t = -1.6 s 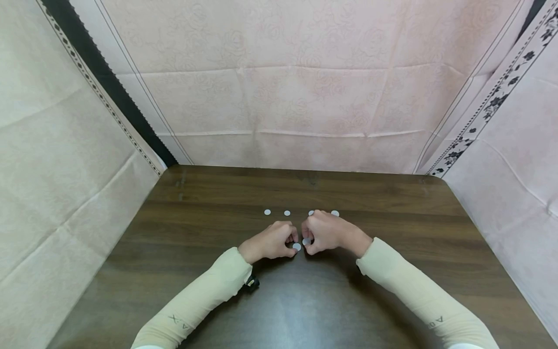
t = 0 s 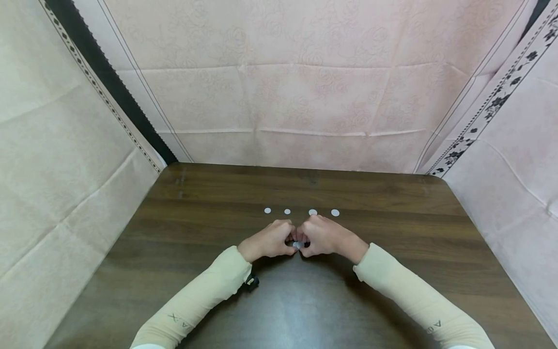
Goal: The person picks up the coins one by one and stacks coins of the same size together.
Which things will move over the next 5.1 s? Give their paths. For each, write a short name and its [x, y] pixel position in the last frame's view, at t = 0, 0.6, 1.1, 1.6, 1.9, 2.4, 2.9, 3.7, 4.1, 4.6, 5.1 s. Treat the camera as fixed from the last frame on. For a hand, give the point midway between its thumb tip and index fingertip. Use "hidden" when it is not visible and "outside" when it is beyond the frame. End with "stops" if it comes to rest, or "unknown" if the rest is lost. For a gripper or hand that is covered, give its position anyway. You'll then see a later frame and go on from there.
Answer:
right hand: [300, 248] [302, 248] [302, 247] [300, 248] [300, 247] [299, 247] [299, 247] [300, 244] [310, 225] [314, 215] [312, 215]

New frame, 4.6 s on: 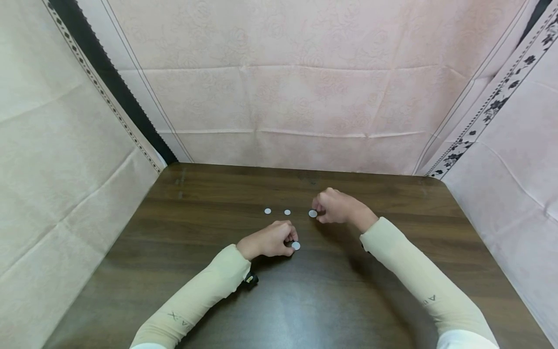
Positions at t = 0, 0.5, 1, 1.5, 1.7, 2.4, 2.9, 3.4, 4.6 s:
large silver coin: [313, 213] [313, 214] [312, 214] [312, 214] [312, 216] [315, 225] [317, 234] [317, 241] [315, 246]
right hand: [315, 216] [312, 216] [312, 218] [312, 218] [312, 220] [316, 228] [317, 238] [318, 245] [315, 249]

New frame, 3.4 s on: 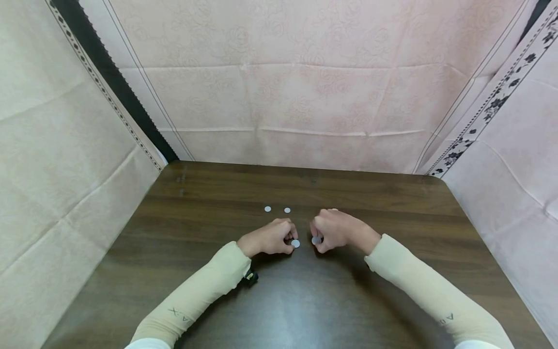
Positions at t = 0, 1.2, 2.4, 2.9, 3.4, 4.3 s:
left hand: [292, 244] [302, 243] [311, 246] stops
right hand: [317, 243] [315, 247] [316, 249] [319, 244] [331, 225] [335, 210]

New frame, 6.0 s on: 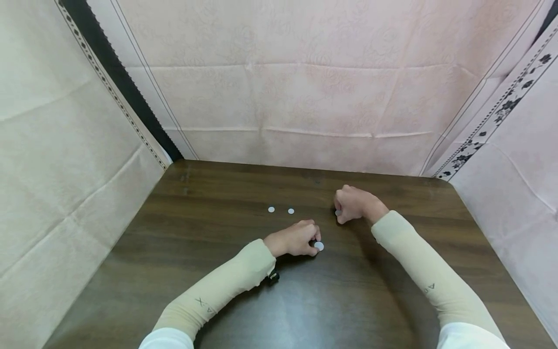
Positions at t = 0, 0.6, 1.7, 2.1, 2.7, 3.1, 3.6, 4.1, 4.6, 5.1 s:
large silver coin: [338, 212] [340, 215] [338, 226] [335, 232] [330, 239] [326, 243] [322, 244] stops
right hand: [341, 215] [339, 218] [337, 230] [334, 236] [329, 242] [326, 245] [322, 248] stops

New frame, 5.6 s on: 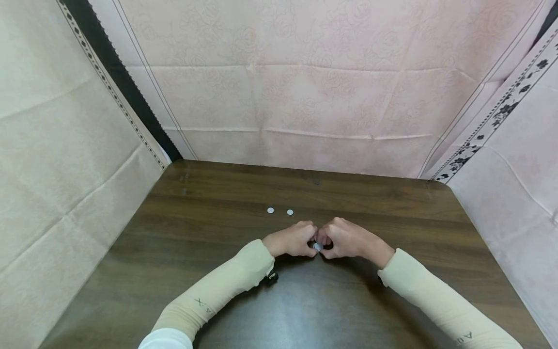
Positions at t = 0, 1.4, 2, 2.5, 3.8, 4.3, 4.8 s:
left hand: [312, 249] [312, 249] [312, 248] [312, 248] [275, 211] [263, 208] [268, 209]

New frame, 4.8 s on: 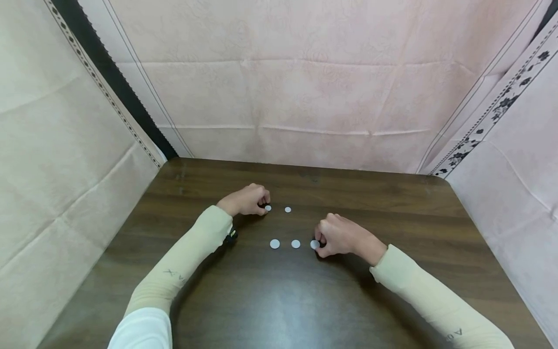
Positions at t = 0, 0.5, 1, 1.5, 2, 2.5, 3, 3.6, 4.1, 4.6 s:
small silver coin: [268, 208] [268, 208] [266, 210] [257, 216] [251, 227] [251, 240] stops
left hand: [265, 208] [267, 210] [263, 211] [255, 217] [248, 229] [248, 242] stops
right hand: [316, 247] [316, 248] [317, 248] [317, 248] [317, 249] [316, 249] [317, 248] [310, 220] [292, 208] [286, 211]

